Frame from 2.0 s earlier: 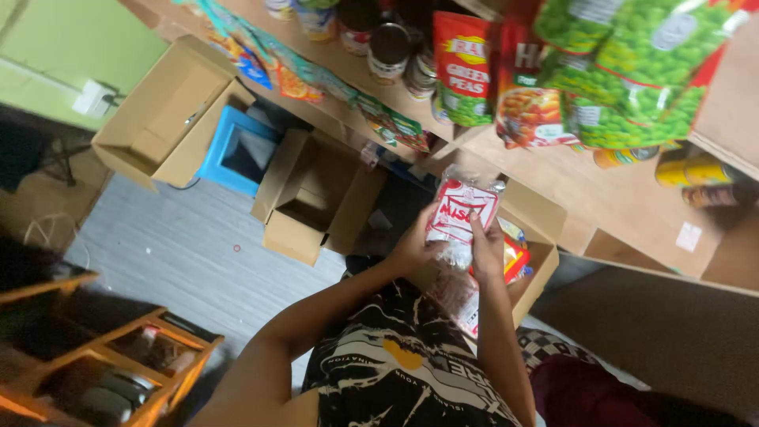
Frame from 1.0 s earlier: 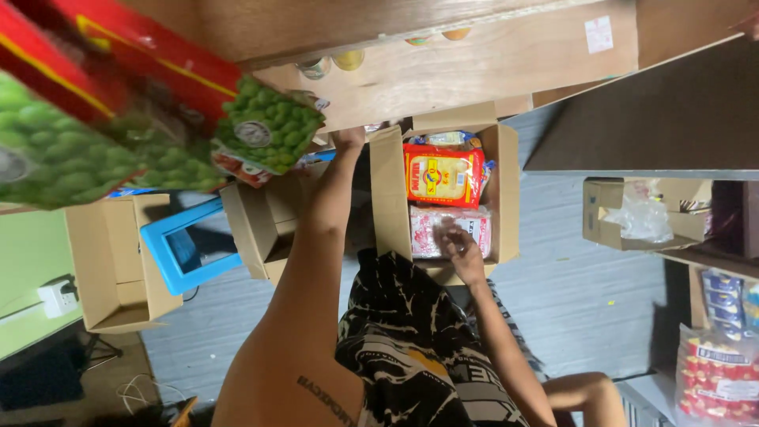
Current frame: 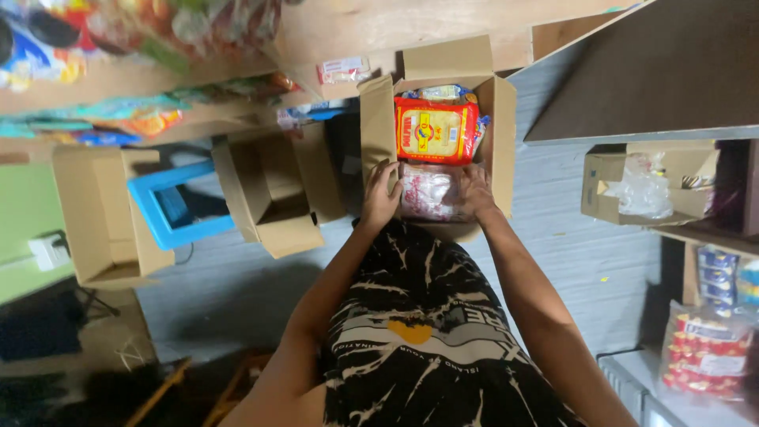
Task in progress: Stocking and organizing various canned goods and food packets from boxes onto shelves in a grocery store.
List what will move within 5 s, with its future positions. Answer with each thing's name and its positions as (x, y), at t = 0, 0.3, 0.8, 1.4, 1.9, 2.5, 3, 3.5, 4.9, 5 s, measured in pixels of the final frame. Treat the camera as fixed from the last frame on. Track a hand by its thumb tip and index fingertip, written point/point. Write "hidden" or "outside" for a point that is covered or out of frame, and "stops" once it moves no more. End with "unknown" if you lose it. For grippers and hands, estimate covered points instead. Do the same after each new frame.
red and white misua noodle pack: (432, 192) (429, 199) (418, 186) (433, 206) (512, 199) (508, 204) (452, 205) (433, 190) (356, 71) (356, 71)
left hand: (403, 181)/(397, 163) (404, 194)/(394, 182) (415, 205)/(412, 189) (410, 194)/(415, 184) (480, 247)/(481, 206) (489, 252)/(462, 194) (453, 238)/(432, 186) (429, 215)/(409, 176) (385, 101)/(377, 75) (400, 133)/(392, 115)
right hand: (443, 203)/(454, 169) (447, 214)/(446, 189) (442, 241)/(437, 224) (459, 231)/(455, 199) (493, 199)/(471, 192) (500, 192)/(465, 183) (495, 186)/(456, 189) (465, 190)/(460, 173) (474, 215)/(475, 201) (467, 202)/(471, 192)

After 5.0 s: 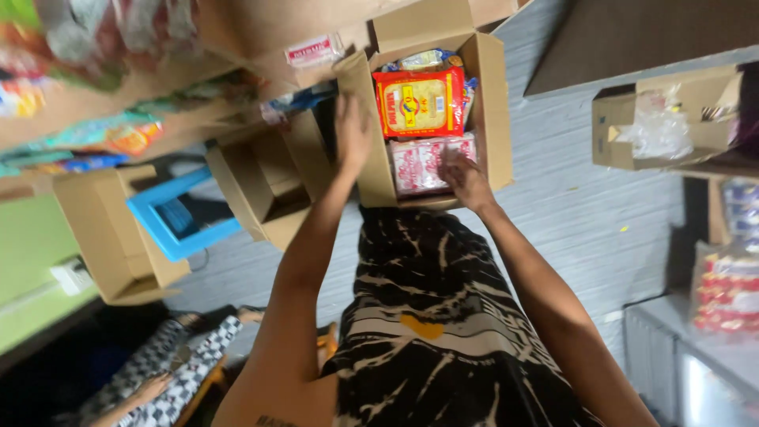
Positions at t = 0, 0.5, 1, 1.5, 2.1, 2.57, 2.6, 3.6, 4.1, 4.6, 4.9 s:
red and white misua noodle pack: (429, 164) (418, 165) (421, 185) (414, 152) (343, 86) (332, 46) (331, 48) (324, 41) stops
left hand: (368, 113)/(356, 95) (417, 202)/(410, 189) (413, 198)/(406, 190) (417, 181)/(391, 156) (343, 108)/(316, 82) (314, 31)/(302, 21) (314, 30)/(302, 21) (359, 96)/(348, 61) (409, 177)/(403, 157) (411, 181)/(405, 167) (398, 174)/(379, 159)
right hand: (446, 175)/(449, 164) (430, 166)/(436, 132) (443, 190)/(438, 168) (428, 157)/(431, 147) (441, 156)/(434, 159) (448, 169)/(446, 167) (448, 169)/(446, 167) (447, 178)/(454, 164) (449, 174)/(449, 135) (447, 178)/(441, 160) (455, 172)/(452, 148)

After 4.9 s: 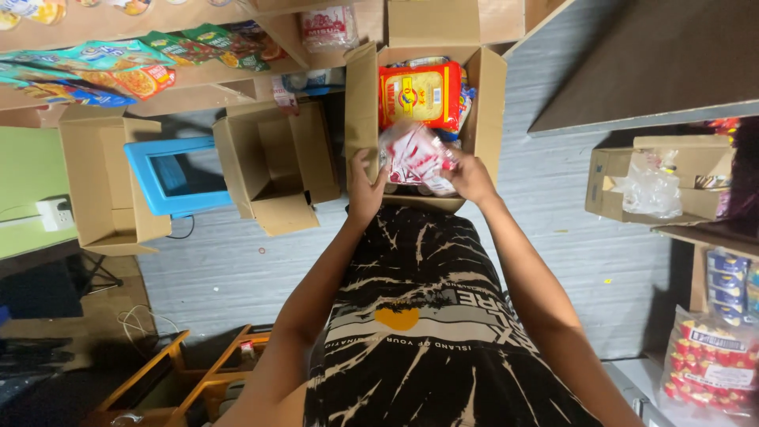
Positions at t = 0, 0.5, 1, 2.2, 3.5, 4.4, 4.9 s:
red and white misua noodle pack: (417, 157) (404, 130) (340, 49) (314, 29) stops
red and yellow noodle bag: (419, 95) (419, 95) (419, 95) (406, 91) (429, 67) hidden hidden
left hand: (385, 167)/(368, 150) (382, 162)/(380, 146) (332, 61)/(331, 56) (360, 126)/(360, 122) (393, 82)/(381, 66) unknown
right hand: (439, 172)/(439, 149) (410, 143)/(407, 133) (431, 152)/(429, 144) (429, 117)/(437, 121) (440, 174)/(459, 163) (426, 174)/(438, 165) (421, 169)/(430, 160)

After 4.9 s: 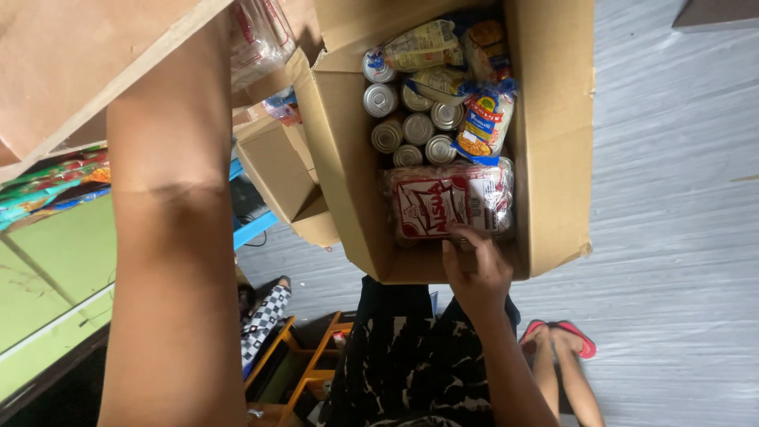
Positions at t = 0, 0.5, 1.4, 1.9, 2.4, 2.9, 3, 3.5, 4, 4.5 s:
red and white misua noodle pack: (451, 202) (451, 202) (407, 258) (399, 288) (270, 120) (266, 108) (255, 115) (197, 151) stops
small yellow and blue pasta packet: (439, 85) (439, 85) (439, 85) (439, 85) (439, 85) (439, 85) (439, 85) (439, 85) (431, 95) (327, 124)
right hand: (447, 241)/(458, 229) (444, 241)/(452, 227) (423, 253)/(431, 225) (443, 259)/(446, 226) (470, 253)/(473, 226) (470, 255)/(472, 233) (469, 252)/(472, 233) (469, 257)/(468, 237) (477, 260)/(476, 241) (470, 263)/(470, 240)

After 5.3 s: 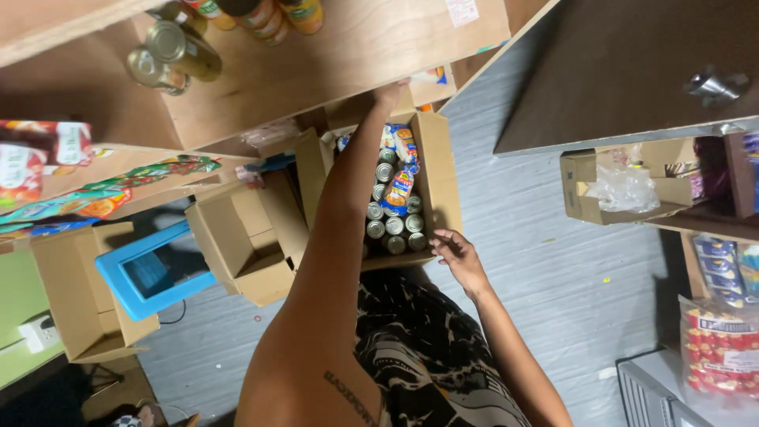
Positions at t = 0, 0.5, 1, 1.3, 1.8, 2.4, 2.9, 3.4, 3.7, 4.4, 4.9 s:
blue and orange macaroni packet: (398, 190) (398, 190) (398, 190) (398, 190) (402, 209) hidden hidden hidden hidden hidden hidden
small yellow and blue pasta packet: (392, 138) (392, 138) (392, 138) (392, 138) (392, 138) (392, 138) (392, 138) (395, 123) (379, 126) hidden hidden
left hand: (405, 71)/(406, 66) (358, 89)/(355, 84) (336, 111)/(316, 102) (369, 140)/(359, 131) (415, 195)/(406, 176) (327, 91)/(325, 89) (359, 99)/(339, 90) (377, 131)/(374, 114) (379, 142)/(367, 128) (391, 106)/(381, 92) (427, 162)/(424, 145)
right hand: (437, 244)/(435, 234) (431, 245)/(429, 236) (422, 249)/(418, 238) (420, 244)/(417, 235) (420, 239)/(417, 230) (418, 239)/(415, 229) (420, 237)/(417, 227) (424, 236)/(421, 225) (416, 230)/(414, 220) stops

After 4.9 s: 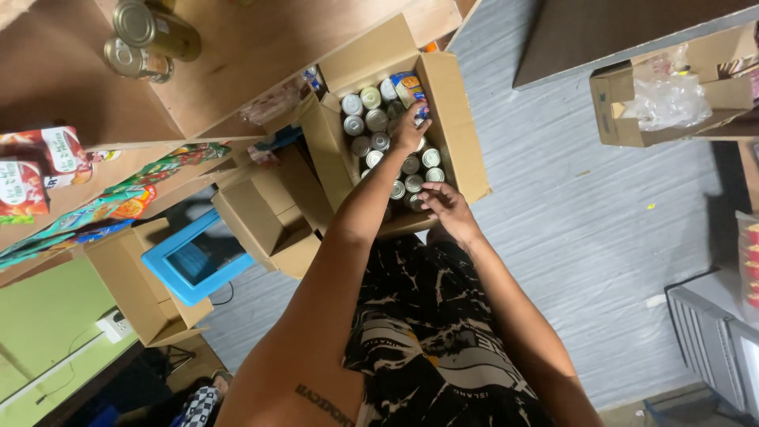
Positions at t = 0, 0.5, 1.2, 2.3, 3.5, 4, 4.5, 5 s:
blue and orange macaroni packet: (410, 94) (372, 81) hidden hidden hidden hidden hidden hidden
small orange-label can: hidden hidden outside outside hidden outside (207, 20) (210, 41)
gold and yellow can: (158, 30) (158, 30) (158, 30) (158, 30) hidden hidden hidden (106, 1)
left hand: (430, 120)/(424, 101) (385, 96)/(381, 89) (357, 62)/(337, 48) outside outside outside (181, 22)/outside (159, 40)/outside
right hand: (425, 197)/(422, 187) (418, 192)/(415, 181) (402, 181)/(396, 169) (375, 156)/(369, 147) (277, 42)/outside (283, 45)/outside (278, 47)/outside (276, 49)/outside

